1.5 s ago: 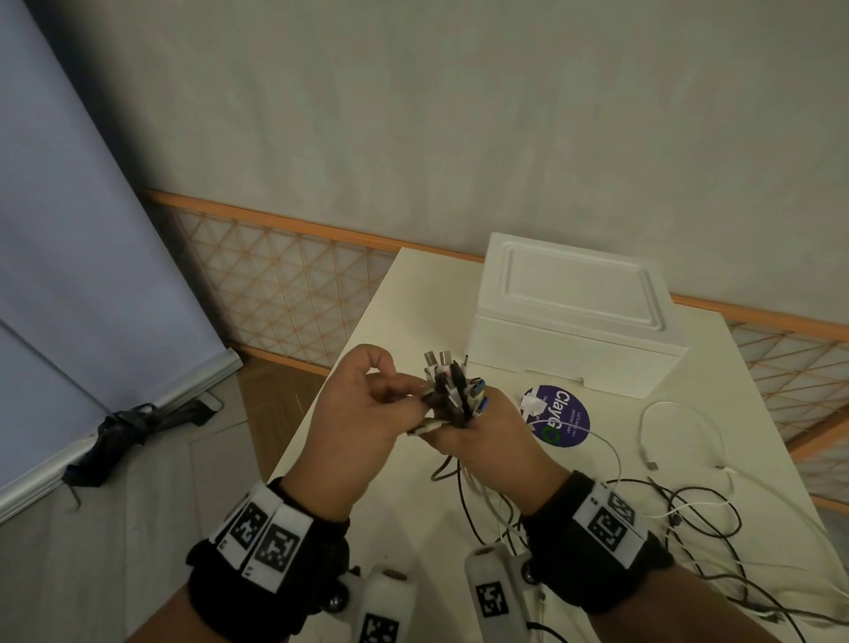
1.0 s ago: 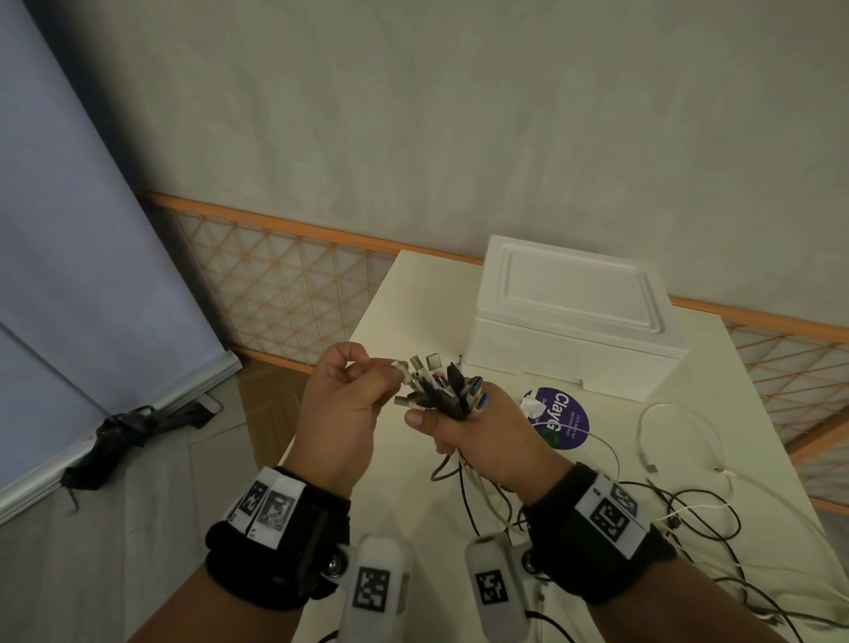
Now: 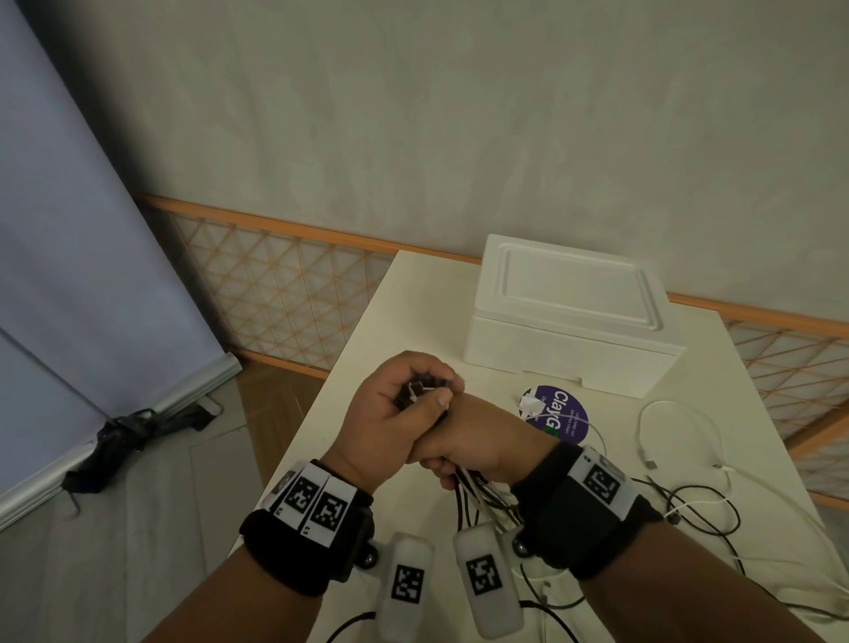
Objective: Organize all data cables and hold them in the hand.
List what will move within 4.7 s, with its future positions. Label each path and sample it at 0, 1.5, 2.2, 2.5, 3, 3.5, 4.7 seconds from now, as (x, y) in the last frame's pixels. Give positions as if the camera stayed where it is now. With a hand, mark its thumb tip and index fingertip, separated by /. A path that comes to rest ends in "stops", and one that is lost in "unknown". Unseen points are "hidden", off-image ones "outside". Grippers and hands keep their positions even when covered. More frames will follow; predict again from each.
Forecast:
bundle of black and white data cables: (464, 484) (425, 422) (413, 419) (423, 437) (423, 475) (427, 452) (436, 451)
left hand: (443, 389)/(457, 375) (392, 344)/(383, 370) (367, 374)/(383, 378) (402, 381)/(414, 405) (381, 368)/(383, 411) (415, 382)/(449, 381) (432, 364)/(408, 377)
right hand: (407, 454)/(423, 453) (417, 454)/(436, 464) (427, 449)/(445, 452) (422, 464)/(438, 477) (448, 413)/(439, 441) (406, 373)/(408, 363) (447, 437)/(449, 438)

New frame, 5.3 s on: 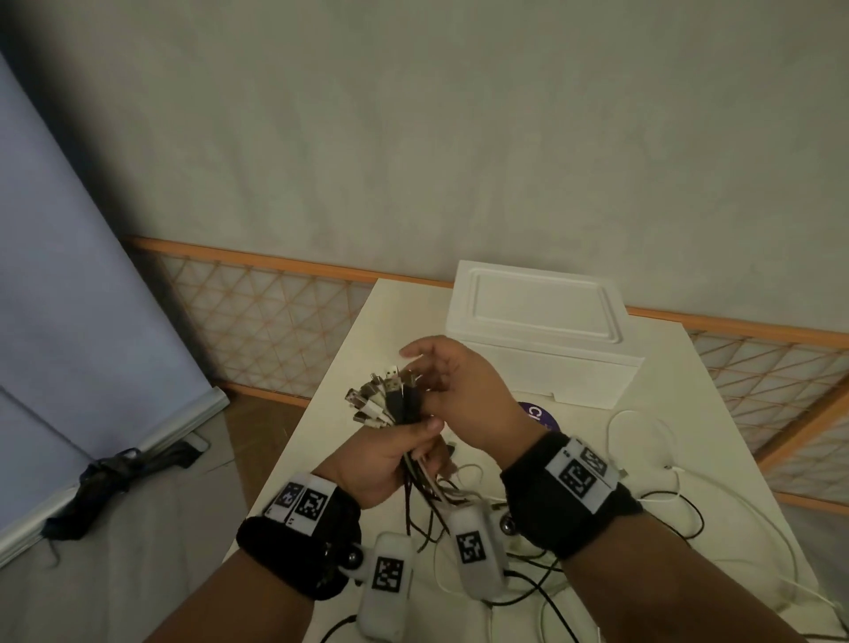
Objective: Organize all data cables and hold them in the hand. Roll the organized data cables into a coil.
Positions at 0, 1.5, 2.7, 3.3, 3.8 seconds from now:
bundle of black and white data cables: (422, 475) (439, 392) (482, 408) (480, 346) (458, 327)
left hand: (446, 420)/(420, 450) (386, 359)/(384, 369) (453, 380)/(449, 387) (461, 310)/(454, 311) (420, 263)/(411, 266)
right hand: (416, 396)/(399, 356) (478, 401)/(488, 401) (499, 388)/(489, 404) (516, 413)/(502, 430) (665, 481)/(610, 489)

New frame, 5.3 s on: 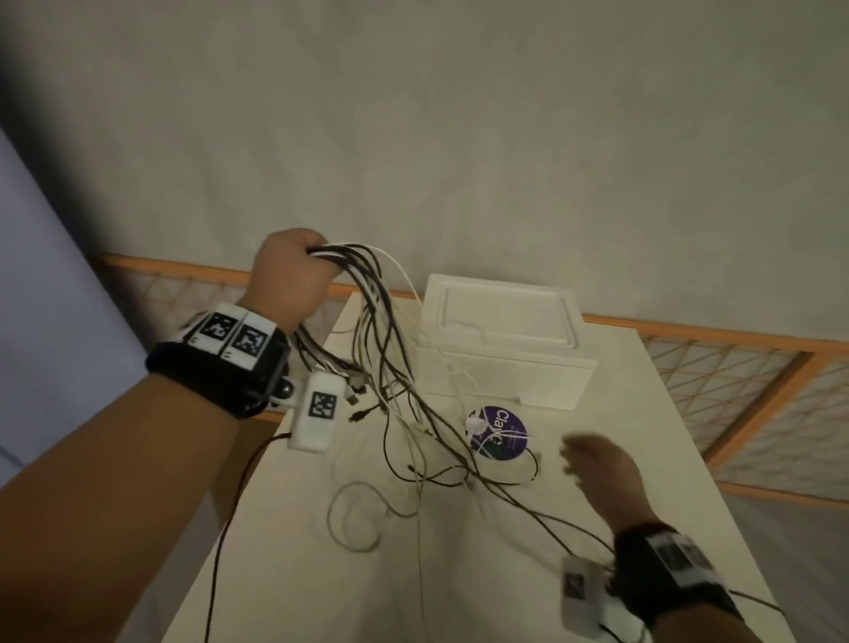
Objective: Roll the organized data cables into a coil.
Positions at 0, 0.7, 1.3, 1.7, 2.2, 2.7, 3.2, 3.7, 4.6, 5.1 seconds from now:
bundle of black and white data cables: (382, 338) (436, 317) (399, 292) (446, 339) (395, 324) (434, 357) (425, 381) (418, 392) (431, 400) (370, 349)
left hand: (339, 258)/(334, 270) (386, 238)/(380, 247) (344, 209)/(332, 223) (428, 288)/(416, 300) (334, 251)/(341, 250) (405, 301)/(399, 311) (408, 327)/(401, 334) (396, 342)/(393, 350) (423, 382)/(423, 385) (317, 304)/(326, 299)
right hand: (563, 458)/(560, 445) (488, 452)/(477, 463) (578, 446)/(560, 425) (453, 328)/(431, 337) (536, 486)/(547, 462) (518, 384)/(509, 376) (431, 432)/(421, 434) (510, 409)/(500, 407) (418, 403)/(403, 390) (523, 487)/(518, 489)

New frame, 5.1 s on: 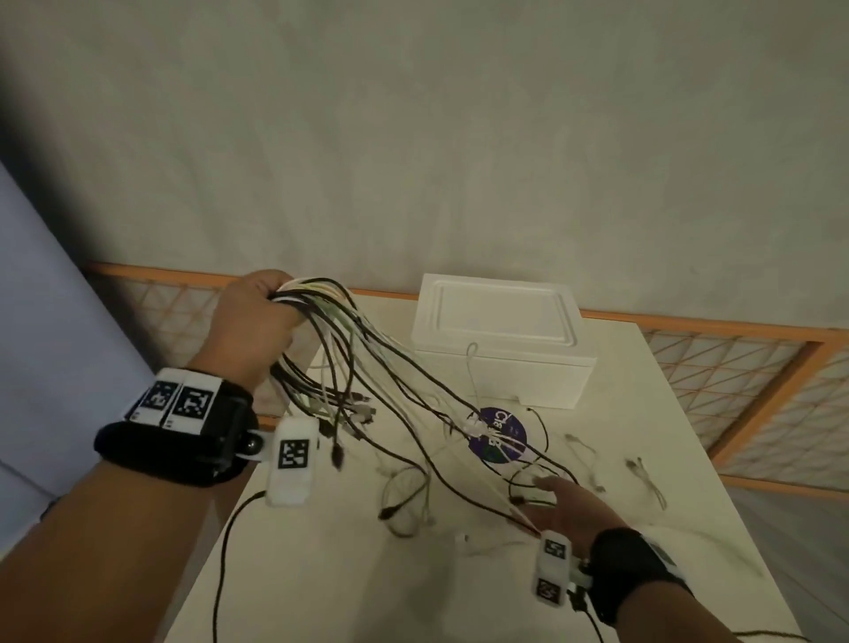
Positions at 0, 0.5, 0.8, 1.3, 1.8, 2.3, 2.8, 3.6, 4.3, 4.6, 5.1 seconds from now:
bundle of black and white data cables: (358, 355) (368, 328) (366, 309) (335, 266) (380, 318) (434, 310) (422, 422) (451, 364) (422, 275) (444, 276) (390, 247)
left hand: (299, 311)/(307, 307) (290, 273)/(296, 261) (287, 250)/(289, 236) (219, 168)/(220, 143) (329, 221)/(324, 224) (429, 312)/(413, 313) (433, 386)/(468, 318) (408, 328)/(404, 333) (359, 221)/(344, 222) (379, 205)/(362, 203) (319, 186)/(287, 174)
right hand: (521, 493)/(517, 494) (578, 480)/(564, 487) (548, 523)/(558, 489) (544, 482)/(542, 498) (512, 433)/(508, 437) (439, 336)/(440, 339) (427, 356)/(416, 346) (488, 460)/(487, 451) (562, 512)/(579, 447) (497, 395)/(485, 419) (556, 511)/(588, 460)

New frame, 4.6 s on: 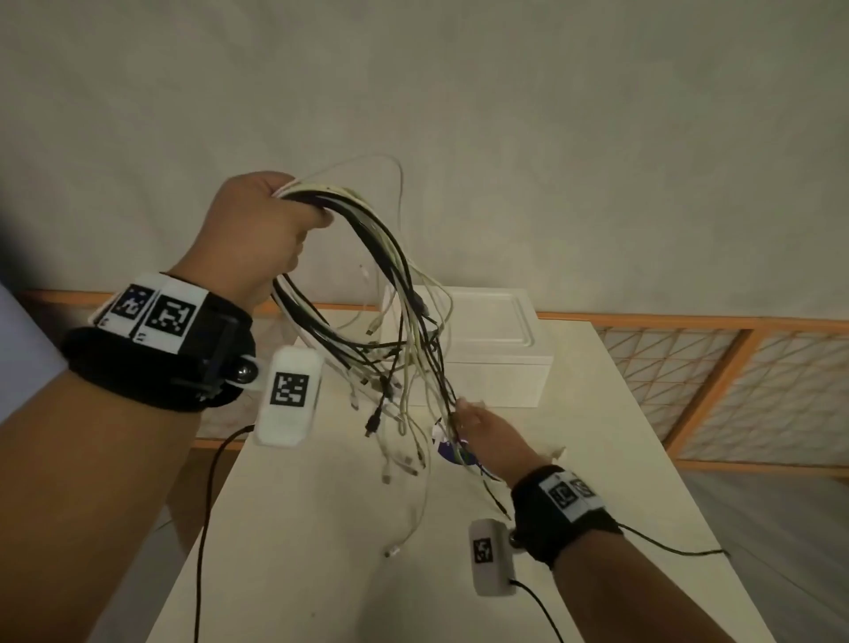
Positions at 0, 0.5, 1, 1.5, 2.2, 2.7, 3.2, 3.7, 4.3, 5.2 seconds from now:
bundle of black and white data cables: (398, 285) (343, 259) (366, 258) (396, 356) (361, 421) (385, 466) (375, 455) (346, 485) (354, 506) (351, 509)
left hand: (329, 220)/(311, 218) (270, 203)/(236, 192) (308, 189)/(276, 195) (395, 364)/(396, 360) (345, 374)/(349, 391) (302, 378)/(300, 406) (357, 377)/(364, 431) (330, 397)/(330, 417) (371, 420)/(357, 451) (372, 445)/(374, 459)
right hand: (458, 396)/(448, 420) (524, 505)/(550, 454) (537, 494)/(559, 455) (395, 375)/(381, 303) (357, 435)/(368, 431) (439, 506)/(453, 504) (349, 498)/(360, 413) (341, 427)/(348, 406) (311, 397)/(324, 398) (308, 426)/(319, 401)

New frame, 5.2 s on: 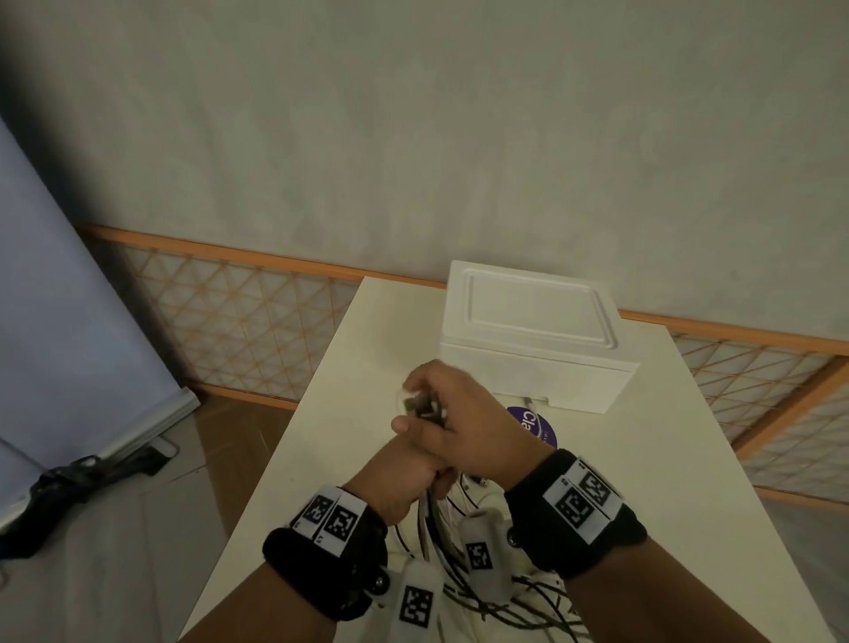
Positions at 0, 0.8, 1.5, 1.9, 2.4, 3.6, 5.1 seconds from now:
bundle of black and white data cables: (438, 520) (412, 432) (419, 439) (423, 432) (420, 438) (440, 505) (415, 431)
left hand: (460, 447)/(462, 464) (377, 374)/(404, 359) (405, 385)/(437, 413) (415, 392)/(443, 394) (425, 401)/(437, 414) (445, 425)/(442, 418) (416, 408)/(432, 375)
right hand: (395, 419)/(405, 390) (420, 463)/(415, 419) (414, 455)/(412, 456) (414, 454)/(416, 466) (404, 460)/(408, 466) (394, 481)/(391, 477) (401, 462)/(407, 453)

